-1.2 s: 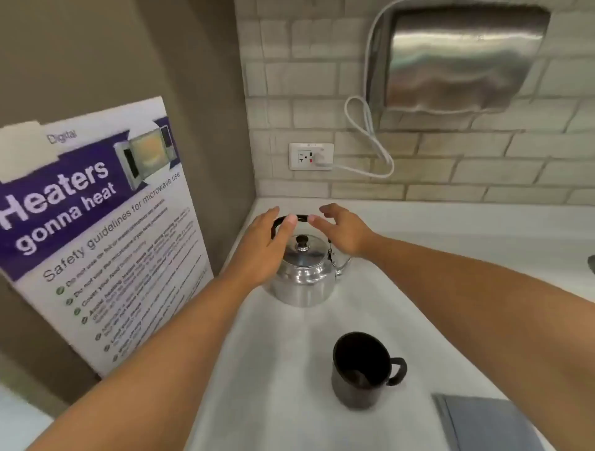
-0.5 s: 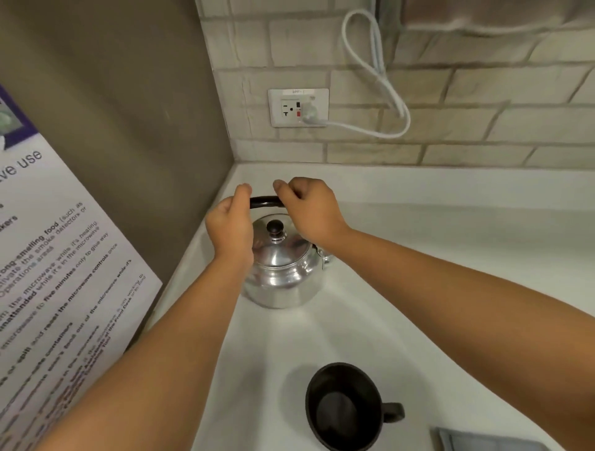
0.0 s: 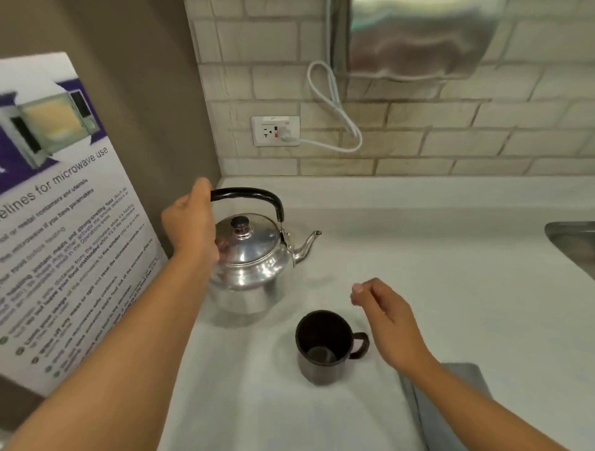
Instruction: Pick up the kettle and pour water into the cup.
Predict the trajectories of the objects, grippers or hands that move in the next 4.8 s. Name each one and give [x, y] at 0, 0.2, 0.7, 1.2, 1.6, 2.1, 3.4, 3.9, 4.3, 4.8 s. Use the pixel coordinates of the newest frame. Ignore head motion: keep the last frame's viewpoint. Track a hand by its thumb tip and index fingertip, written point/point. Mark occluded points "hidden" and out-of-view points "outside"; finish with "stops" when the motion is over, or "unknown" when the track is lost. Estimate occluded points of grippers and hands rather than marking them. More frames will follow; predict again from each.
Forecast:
silver kettle with black handle: [247, 260] [234, 279] [239, 345] [265, 346] [272, 339] [260, 333] [257, 320] [268, 346] [254, 316] [271, 236]
dark brown mug: [324, 347] [324, 346] [355, 349] [355, 349] [355, 349] [356, 349] [355, 349] [358, 351] stops
left hand: [207, 185]/[198, 205] [186, 186]/[177, 209] [204, 222]/[172, 261] [253, 227]/[245, 270] [289, 218]/[272, 248] [303, 210]/[283, 235] [309, 194]/[283, 222] [262, 227]/[249, 264] [226, 201]/[199, 230] [247, 175]/[238, 193]
right hand: [356, 287]/[354, 306] [349, 316]/[356, 348] [387, 328]/[389, 348] [389, 325]/[393, 349] [389, 324]/[396, 350] [389, 323]/[398, 350] [390, 324]/[397, 352] [390, 325]/[395, 357] [388, 264]/[386, 288] [282, 190]/[298, 202]

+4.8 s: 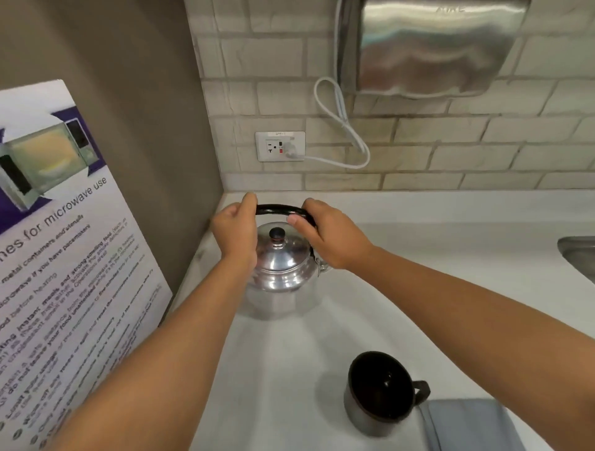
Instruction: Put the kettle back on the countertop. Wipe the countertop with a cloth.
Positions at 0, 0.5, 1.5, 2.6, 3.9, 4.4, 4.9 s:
silver kettle with black handle: [281, 267] [278, 272] [277, 279] stops
gray folded cloth: [472, 427] [472, 427] [472, 427] [398, 301] [269, 426] [273, 410] [271, 370]
left hand: [253, 198]/[244, 217] [247, 208]/[251, 236] [278, 262]/[269, 259] [322, 395]/[299, 352] [240, 411]/[244, 378] [301, 444]/[291, 388] [297, 390]/[287, 348]
right hand: [291, 215]/[308, 227] [286, 223]/[298, 233] [358, 256]/[362, 262] [392, 310]/[385, 285] [254, 434]/[267, 381] outside/[440, 426] outside/[434, 410]

